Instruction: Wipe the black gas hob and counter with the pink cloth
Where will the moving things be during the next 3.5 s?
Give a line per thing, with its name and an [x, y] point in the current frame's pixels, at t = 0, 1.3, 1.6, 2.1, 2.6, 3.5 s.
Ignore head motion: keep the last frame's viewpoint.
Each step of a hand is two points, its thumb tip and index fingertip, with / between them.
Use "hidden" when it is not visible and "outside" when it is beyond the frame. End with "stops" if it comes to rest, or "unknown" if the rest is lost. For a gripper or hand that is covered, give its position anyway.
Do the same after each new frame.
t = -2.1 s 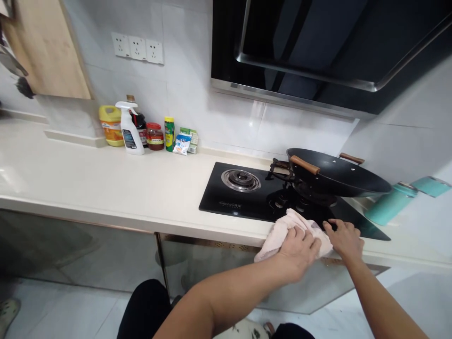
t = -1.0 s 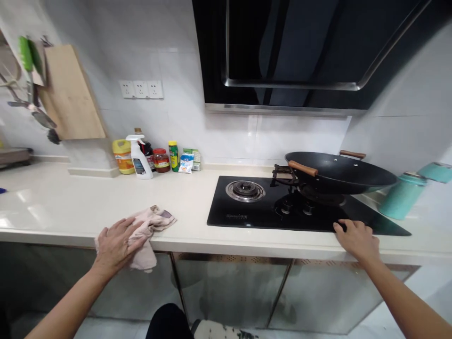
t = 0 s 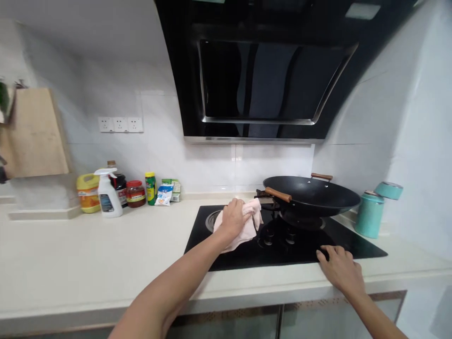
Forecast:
pink cloth: [242, 224] [223, 248] [180, 254] [159, 277] [246, 242] [244, 249]
left hand: [250, 211]/[244, 209] [232, 251]/[230, 238] [189, 253]/[184, 242] [173, 251]/[170, 253] [259, 235]/[255, 230] [255, 245]/[251, 239]

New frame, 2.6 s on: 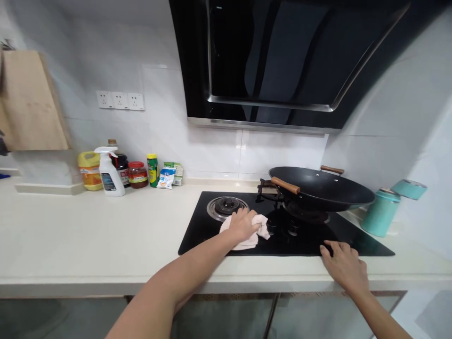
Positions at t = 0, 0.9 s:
left hand: [260, 225]/[256, 219] [255, 234]/[252, 228]

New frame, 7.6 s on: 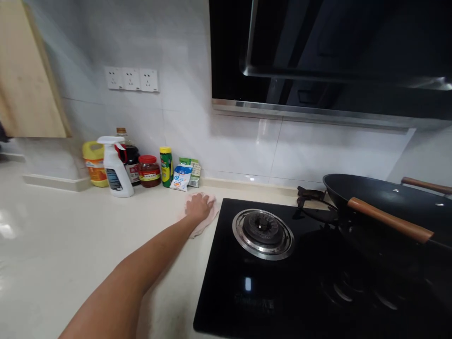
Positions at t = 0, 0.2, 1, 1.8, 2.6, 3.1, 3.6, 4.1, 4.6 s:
pink cloth: [203, 214] [215, 204] [223, 229] [237, 335] [242, 320] [264, 333] outside [237, 284] [319, 310]
left hand: [212, 199]/[207, 198] [222, 187]/[219, 188] [241, 226]/[235, 214] outside/[266, 312] [268, 258]/[249, 252] [288, 319]/[274, 270] [149, 285]/[156, 269] [147, 283]/[152, 274] [149, 289]/[153, 276]

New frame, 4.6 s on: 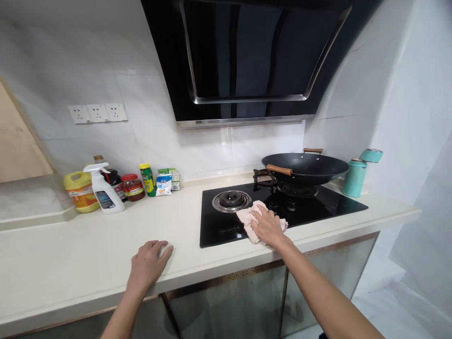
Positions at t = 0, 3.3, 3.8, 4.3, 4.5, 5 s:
pink cloth: [261, 221] [343, 218] [299, 247] [242, 284] [266, 278] [287, 269]
right hand: [253, 220]/[249, 212] [342, 212]/[342, 212] unknown

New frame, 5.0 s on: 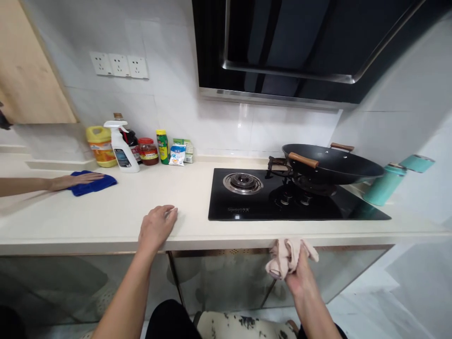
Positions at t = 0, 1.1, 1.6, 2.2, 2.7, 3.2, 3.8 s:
pink cloth: [288, 257] [306, 258] [287, 246] [266, 233] [260, 237] [263, 238] [235, 243]
left hand: [175, 210]/[174, 210] [172, 208]/[170, 210] [173, 208]/[169, 209] [193, 208]/[193, 205] [273, 262]/[274, 231] [289, 243]/[286, 232] [244, 249]/[249, 239]
right hand: [299, 241]/[289, 243] [318, 241]/[307, 249] unknown

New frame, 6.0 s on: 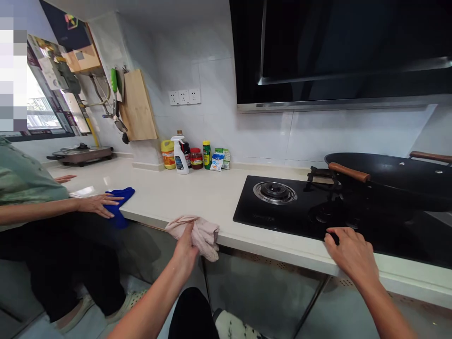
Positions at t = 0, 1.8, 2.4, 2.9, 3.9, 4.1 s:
pink cloth: [197, 234] [269, 252] [301, 275] [338, 302] [328, 293] [334, 300]
left hand: [195, 221]/[195, 220] [262, 234]/[267, 233] unknown
right hand: [329, 236]/[328, 232] [331, 232]/[328, 230] [360, 240]/[351, 237] [336, 319]/[349, 297] [358, 300]/[356, 286] [369, 304]/[353, 291]

